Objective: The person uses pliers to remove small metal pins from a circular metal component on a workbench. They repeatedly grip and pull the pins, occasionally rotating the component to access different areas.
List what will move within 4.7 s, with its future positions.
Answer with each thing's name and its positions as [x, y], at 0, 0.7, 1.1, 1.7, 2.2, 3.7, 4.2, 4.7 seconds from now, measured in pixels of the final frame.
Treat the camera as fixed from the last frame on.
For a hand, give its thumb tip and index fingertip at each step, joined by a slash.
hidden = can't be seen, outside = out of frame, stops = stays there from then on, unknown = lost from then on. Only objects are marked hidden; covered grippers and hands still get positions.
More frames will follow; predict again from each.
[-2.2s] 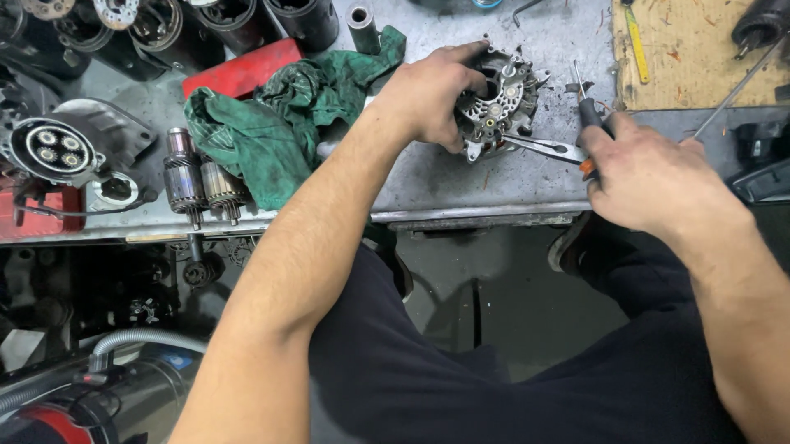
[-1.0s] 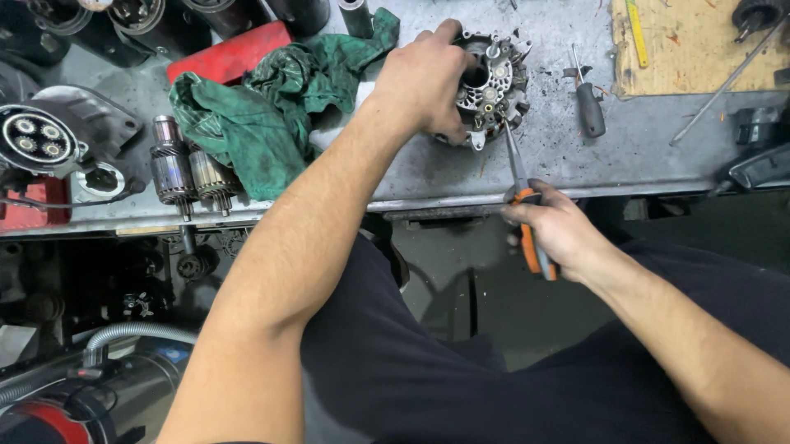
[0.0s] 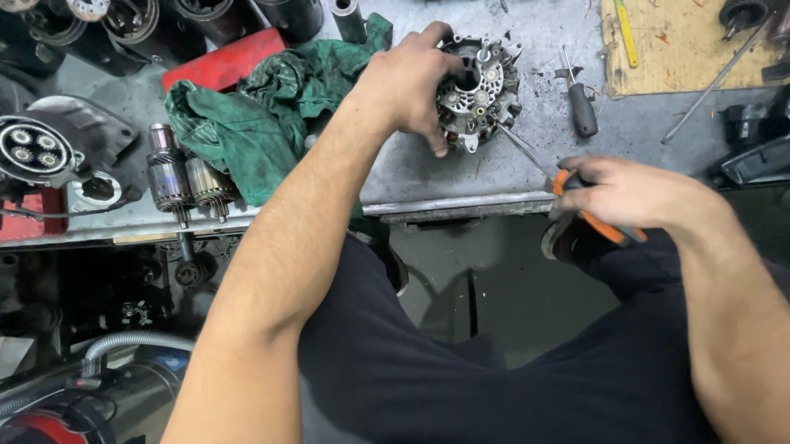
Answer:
orange and grey long-nose pliers: [563, 183] [519, 190] [515, 193] [497, 200] [511, 194] [563, 174] [518, 130] [517, 131]
left hand: [426, 156]/[460, 79] [448, 152]/[455, 72] [448, 152]/[459, 71] [448, 152]/[460, 71] [447, 153]/[460, 71] [450, 146]/[465, 72] [445, 148]/[462, 58] [446, 148]/[461, 37]
right hand: [572, 201]/[576, 173] [526, 207]/[514, 209] [520, 211]/[499, 214] [503, 209]/[477, 217] [513, 200]/[500, 211] [566, 201]/[556, 174] [528, 153]/[536, 111] [540, 156]/[538, 133]

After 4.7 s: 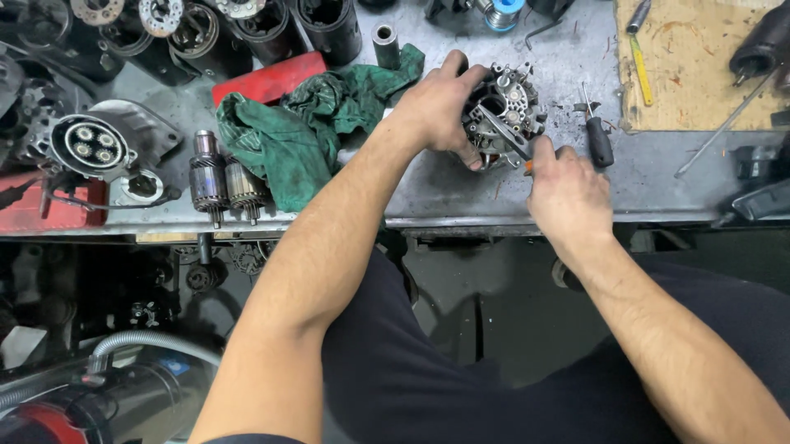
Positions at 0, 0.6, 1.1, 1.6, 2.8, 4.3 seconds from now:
orange and grey long-nose pliers: [531, 159] [530, 159] [527, 164] [519, 158] [515, 157] [538, 148]
left hand: [463, 173]/[480, 74] [464, 175]/[480, 79] [462, 174]/[477, 82] [463, 173]/[476, 81] [459, 172]/[477, 52] [461, 154]/[470, 79]
right hand: [552, 182]/[550, 161] [513, 205]/[539, 141] [551, 186]/[535, 145] [530, 174]/[535, 134] [524, 202]/[536, 125] [554, 173]/[558, 128]

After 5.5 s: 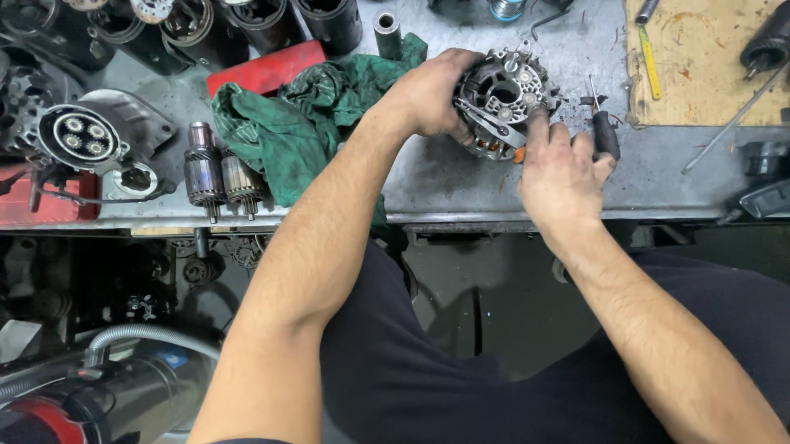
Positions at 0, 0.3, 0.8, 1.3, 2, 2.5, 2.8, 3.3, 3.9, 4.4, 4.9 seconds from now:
orange and grey long-nose pliers: [523, 146] [527, 146] [526, 146] [517, 157] [516, 156] [515, 152] [516, 153] [499, 153] [531, 150] [545, 130] [528, 155]
curved black plastic piece: [467, 79] [466, 81] [466, 81] [467, 82] [465, 82] [464, 82] [465, 82] [465, 81] [471, 108] [479, 121] [483, 109]
left hand: [457, 146]/[477, 57] [456, 144]/[475, 57] [458, 145]/[477, 58] [459, 145]/[480, 58] [457, 143]/[479, 57] [458, 144]/[479, 57] [458, 145]/[479, 57] [457, 142]/[478, 56] [490, 141]/[466, 121] [498, 155]/[482, 135] [469, 124]/[489, 104]
right hand: [536, 163]/[545, 110] [534, 170]/[566, 151] [554, 175]/[557, 165] [492, 188]/[516, 194] [504, 188]/[521, 186] [508, 184]/[531, 178] [509, 187]/[521, 179] [500, 182]/[501, 177] [543, 188]/[538, 176] [529, 161]/[536, 145] [533, 174]/[510, 168]

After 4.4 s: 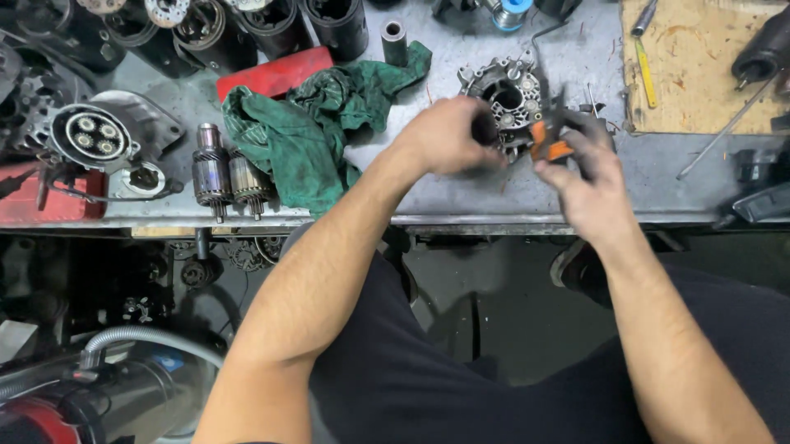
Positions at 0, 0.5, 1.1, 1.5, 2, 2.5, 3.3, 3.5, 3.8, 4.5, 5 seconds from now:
orange and grey long-nose pliers: [549, 138] [532, 163] [509, 154] [504, 157] [541, 149] [502, 164] [621, 167] [612, 184] [558, 181] [527, 171] [627, 172]
round metal alternator housing: [506, 106] [506, 106] [506, 106] [506, 106] [506, 106] [506, 106] [511, 115] [512, 119] [508, 119] [521, 119] [516, 126]
curved black plastic piece: [484, 127] [488, 115] [477, 116] [477, 116] [476, 119] [479, 118] [493, 132] [492, 141] [486, 134] [486, 130] [498, 155]
left hand: [503, 161]/[487, 141] [474, 130]/[494, 111] [475, 139]/[486, 121] [474, 139]/[486, 121] [474, 142]/[487, 123] [474, 138]/[488, 123] [479, 141]/[496, 130] [481, 141]/[504, 140] [472, 145]/[497, 127] [480, 151]/[487, 124] [489, 157]/[505, 143]
right hand: [533, 168]/[540, 153] [536, 181]/[513, 174] [501, 167]/[490, 173] [492, 165]/[483, 183] [544, 155]/[509, 160] [498, 177]/[481, 178] [614, 187]/[612, 180] [605, 199]/[602, 192] [575, 201]/[561, 174] [532, 199]/[541, 169] [645, 180]/[614, 148]

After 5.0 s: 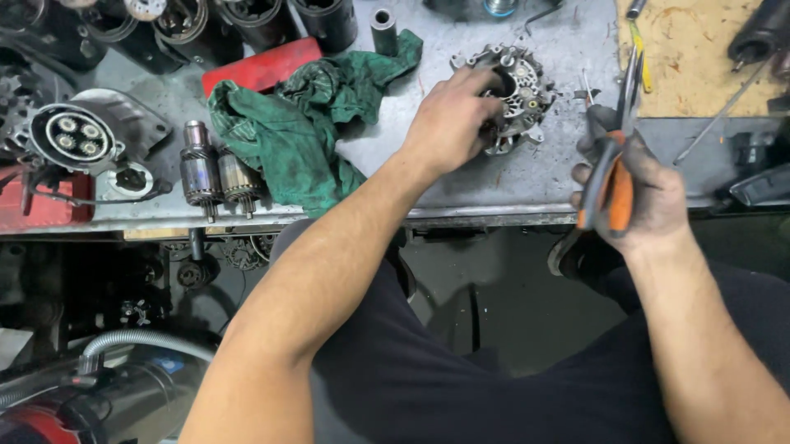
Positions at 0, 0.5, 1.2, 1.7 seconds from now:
orange and grey long-nose pliers: [617, 138] [552, 155] [507, 146] [503, 143]
curved black plastic piece: [486, 128] [480, 123] [478, 152] [472, 153]
left hand: [477, 132]/[493, 116] [473, 133]/[494, 125] [516, 186]/[483, 175] [489, 176]/[474, 159]
right hand: [635, 144]/[603, 114] [564, 186]/[550, 132] [515, 162]/[512, 155] [514, 147]/[513, 137]

